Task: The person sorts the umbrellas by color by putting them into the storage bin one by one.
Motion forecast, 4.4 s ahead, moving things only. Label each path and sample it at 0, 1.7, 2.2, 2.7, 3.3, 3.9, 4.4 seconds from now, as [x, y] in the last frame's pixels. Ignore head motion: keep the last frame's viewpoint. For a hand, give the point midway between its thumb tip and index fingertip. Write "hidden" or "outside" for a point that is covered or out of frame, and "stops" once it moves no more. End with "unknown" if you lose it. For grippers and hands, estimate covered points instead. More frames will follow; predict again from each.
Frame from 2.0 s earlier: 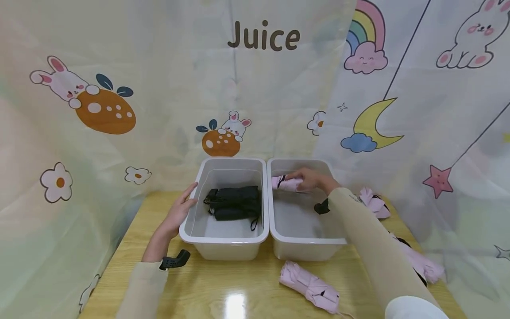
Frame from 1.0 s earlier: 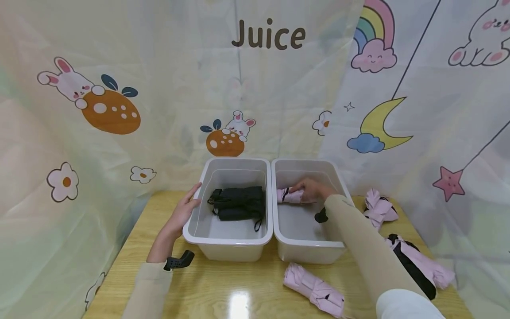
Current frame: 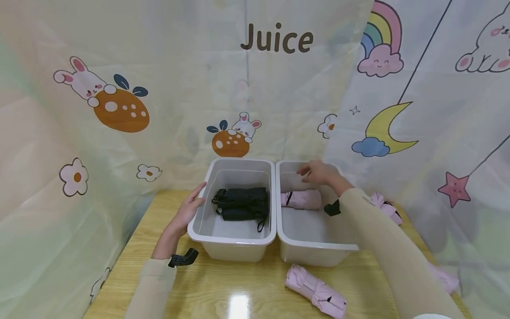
pink and black folded umbrella: [441, 276] [414, 274] [401, 267] [396, 266] [416, 251] [379, 195] [330, 192]
right hand: [302, 177] [406, 262] [402, 259] [392, 257] [409, 240] [373, 188] [322, 186]

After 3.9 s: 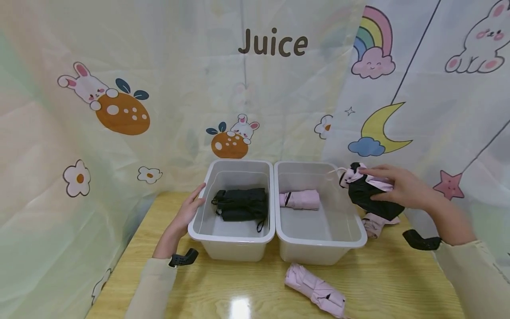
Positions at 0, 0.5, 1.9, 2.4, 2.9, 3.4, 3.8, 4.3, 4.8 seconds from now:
pink and black folded umbrella: [372, 191] [324, 189] [302, 207] [301, 208] [302, 210] [302, 210] [302, 212] [303, 215] [304, 219]
right hand: [368, 186] [319, 185] [299, 204] [297, 205] [297, 208] [298, 208] [298, 210] [300, 203] [336, 178]

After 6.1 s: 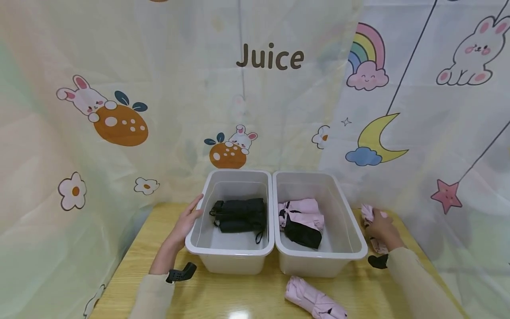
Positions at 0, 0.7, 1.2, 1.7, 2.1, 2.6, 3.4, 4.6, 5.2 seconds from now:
pink folded umbrella with black trim: [375, 226] [379, 226] [380, 200] [355, 174] [329, 173] [307, 186] [296, 194] [299, 196] [300, 199]
right hand: [374, 220] [378, 220] [378, 197] [354, 171] [326, 175] [305, 187] [292, 195] [295, 199] [297, 195]

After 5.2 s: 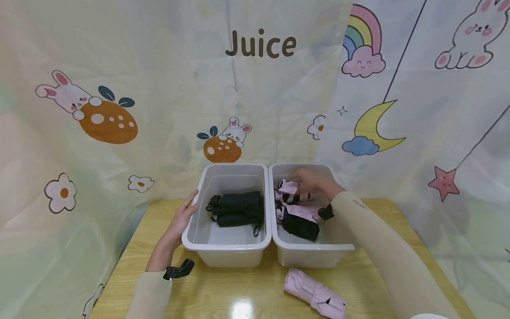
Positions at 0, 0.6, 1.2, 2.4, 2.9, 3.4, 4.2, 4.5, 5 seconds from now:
pink folded umbrella: [315, 293] [315, 293] [315, 293] [311, 291] [309, 293] [313, 263] [301, 190] [299, 189] [296, 195]
right hand: [293, 188] [300, 212] [303, 299] [302, 293] [301, 296] [308, 269] [297, 194] [295, 194] [293, 197]

